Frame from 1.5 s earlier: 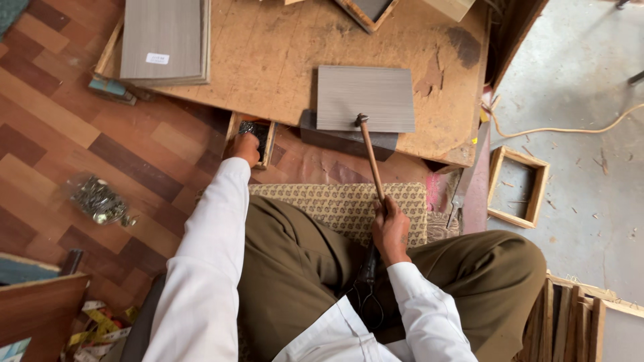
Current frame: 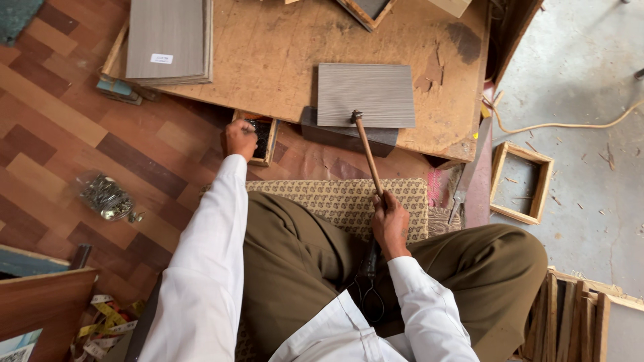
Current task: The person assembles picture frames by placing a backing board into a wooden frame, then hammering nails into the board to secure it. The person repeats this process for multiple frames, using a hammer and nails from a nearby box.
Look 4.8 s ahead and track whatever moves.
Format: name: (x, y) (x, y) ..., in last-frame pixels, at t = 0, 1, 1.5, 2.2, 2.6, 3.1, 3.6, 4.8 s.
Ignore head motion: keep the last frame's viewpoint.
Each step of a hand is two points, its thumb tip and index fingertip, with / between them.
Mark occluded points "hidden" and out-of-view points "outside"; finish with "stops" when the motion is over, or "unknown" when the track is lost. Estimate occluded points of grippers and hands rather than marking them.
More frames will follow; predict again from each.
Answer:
wooden-handled hammer: (369, 161) (369, 160) (368, 158) (358, 154) (357, 154) (372, 150) (427, 161) (419, 158)
wooden frame with grey backing: (365, 96) (365, 96) (365, 96) (365, 96) (368, 95) (368, 95) (365, 95) (353, 85)
small nail: (249, 130) (329, 120) (329, 121) (332, 122) hidden hidden hidden hidden
left hand: (254, 129)/(256, 127) (325, 120)/(329, 119) (330, 124)/(330, 122) (334, 123)/(333, 122) (322, 123)/(329, 102) (323, 123)/(330, 103) (340, 129)/(333, 121) (338, 119)/(342, 103)
right hand: (376, 196)/(382, 192) (375, 199)/(380, 196) (375, 199)/(382, 193) (374, 196)/(380, 188) (374, 196)/(377, 189) (382, 194)/(386, 187) (417, 188)/(406, 190) (404, 181)/(394, 185)

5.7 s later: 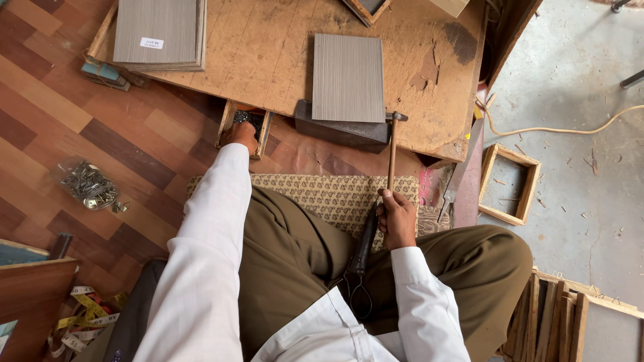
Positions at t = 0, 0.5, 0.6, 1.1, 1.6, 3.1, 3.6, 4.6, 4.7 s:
wooden-handled hammer: (392, 161) (402, 159) (402, 159) (400, 161) (401, 157) (376, 147) (396, 150) (409, 169) (409, 169)
wooden frame with grey backing: (348, 78) (348, 78) (348, 78) (348, 78) (348, 78) (347, 78) (347, 77) (358, 130) (359, 132)
small nail: hidden (306, 102) (333, 102) (342, 113) (343, 114) hidden hidden hidden hidden
left hand: (251, 141)/(253, 138) (305, 102)/(308, 99) (332, 102)/(332, 103) (338, 112)/(342, 113) (342, 114)/(344, 114) (339, 108)/(344, 98) (343, 108)/(342, 93) (364, 169)/(356, 164) (357, 166)/(350, 165)
right hand: (386, 191)/(378, 191) (390, 189)/(385, 192) (390, 189)/(385, 192) (386, 190)/(380, 190) (392, 190)/(388, 189) (390, 190)/(392, 179) (395, 191)/(397, 188) (386, 172)/(385, 167) (391, 172)/(391, 169)

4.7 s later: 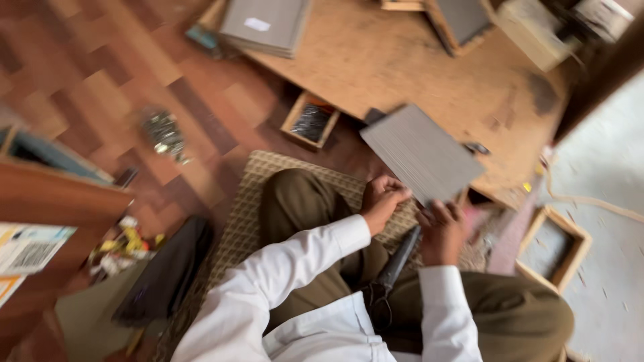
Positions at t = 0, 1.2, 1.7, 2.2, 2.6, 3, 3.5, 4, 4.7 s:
wooden frame with grey backing: (422, 154) (389, 114) (389, 114) (389, 114) (389, 114) (389, 114) (395, 119) (395, 121) (394, 125)
small metal hanger: hidden hidden hidden (182, 168) (236, 167) (306, 167) (396, 166) (395, 172) (391, 173)
left hand: (408, 187)/(401, 184) (406, 159)/(405, 152) (176, 164)/(173, 160) (182, 164)/(179, 159) (312, 180)/(309, 171) (387, 174)/(385, 167) (387, 164)/(389, 161) (389, 170)/(389, 170) (387, 173)/(389, 168)
right hand: (439, 201)/(440, 199) (397, 215)/(398, 209) (397, 217)/(398, 212) (400, 216)/(401, 212) (373, 207)/(377, 194) (416, 197)/(415, 192) (403, 169)/(398, 169) (403, 171)/(400, 172) (399, 174)/(394, 174)

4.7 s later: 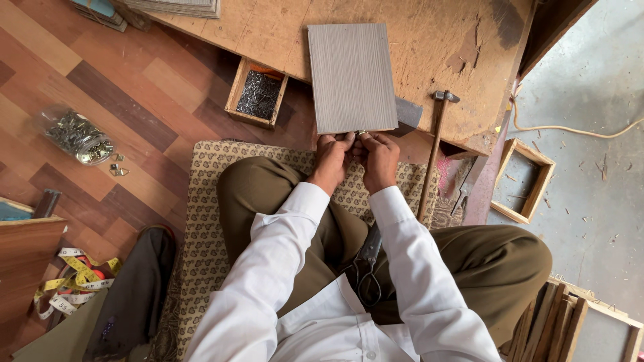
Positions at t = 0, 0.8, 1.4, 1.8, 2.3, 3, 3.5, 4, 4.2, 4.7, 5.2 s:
wooden-handled hammer: (433, 158) (433, 158) (433, 158) (433, 158) (433, 158) (425, 156) (424, 156) (427, 153) (427, 153) (430, 144) (389, 142)
wooden frame with grey backing: (351, 78) (351, 78) (351, 78) (351, 77) (365, 48) stops
small metal hanger: (357, 134) (356, 134) (355, 134) (356, 132) (365, 104) stops
small nail: hidden hidden hidden hidden hidden hidden (254, 95) (361, 93) stops
left hand: (353, 133)/(354, 128) (352, 134)/(355, 130) (351, 134)/(353, 130) (350, 133)/(352, 130) (357, 103)/(356, 109) (256, 113)/(259, 111) (255, 88)/(256, 90) (356, 87)/(360, 90) (355, 90)/(358, 91) (358, 96)/(361, 95) (361, 97)/(360, 97)
right hand: (365, 134)/(360, 133) (362, 132)/(358, 132) (360, 133)/(355, 132) (360, 131)/(354, 131) (426, 180)/(442, 172) (409, 173)/(411, 170) (409, 168)/(410, 167) (412, 168)/(412, 168) (412, 169)/(411, 169) (417, 178)/(408, 176) (393, 189)/(399, 181)

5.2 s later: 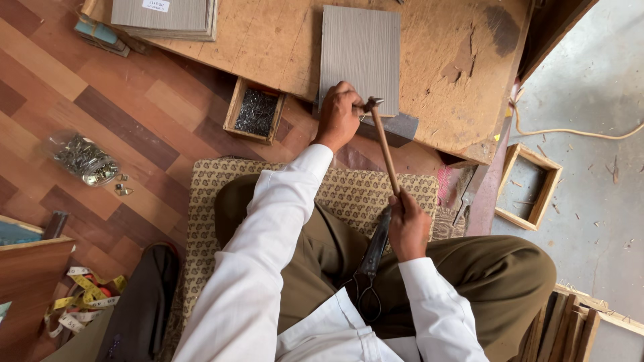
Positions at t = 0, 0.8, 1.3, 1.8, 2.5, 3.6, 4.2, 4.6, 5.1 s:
wooden-handled hammer: (386, 153) (388, 147) (380, 156) (430, 157) (423, 185) stops
wooden frame with grey backing: (360, 60) (360, 61) (361, 60) (360, 60) (405, 129) outside outside outside hidden
empty wooden frame: (527, 187) (527, 187) (527, 187) (527, 187) (527, 187) (527, 187) (522, 192) (595, 161) (505, 60)
left hand: (359, 108)/(358, 109) (351, 105)/(353, 95) (343, 108)/(353, 91) (362, 107)/(364, 107) (345, 115)/(340, 102) (289, 113)/(290, 115) (299, 121)/(298, 122) (311, 116)/(310, 115) (324, 103)/(324, 101)
right hand: (393, 199)/(399, 191) (396, 195)/(404, 185) (392, 196)/(396, 192) (424, 180)/(425, 178) (454, 173)/(445, 172) (497, 283)/(508, 278) (474, 209)/(482, 211) (578, 199)/(569, 194) (547, 146)/(526, 139)

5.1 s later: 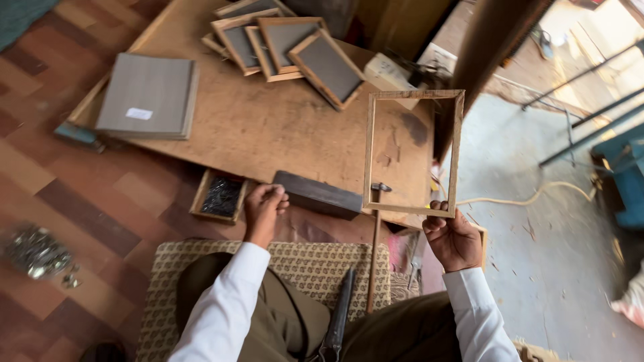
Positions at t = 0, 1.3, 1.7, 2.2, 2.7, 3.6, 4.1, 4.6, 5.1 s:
empty wooden frame: (414, 153) (310, 170) (309, 168) (307, 169) (302, 169) (307, 169) (308, 168) (311, 169) (308, 164)
grey backing board with white sticker: (146, 95) (136, 95) (143, 103) (136, 99) (307, 145) (311, 159) (306, 159) (296, 150) (284, 194)
plain grey backing board: hidden hidden (154, 93) (149, 86) (140, 110) stops
left hand: (281, 189)/(281, 187) (152, 136)/(142, 136) (154, 146)/(147, 143) (132, 132)/(124, 130) (239, 161)/(240, 155) (265, 187)/(263, 174) (266, 185)/(263, 172) (273, 169)/(268, 158) (293, 164)/(280, 145)
right hand: (460, 214)/(444, 209) (345, 204)/(345, 192) (349, 197)/(352, 189) (348, 196)/(350, 188) (355, 193)/(358, 182) (344, 207)/(343, 204) (343, 207)/(344, 201) (342, 204)/(344, 200) (351, 197)/(351, 181)

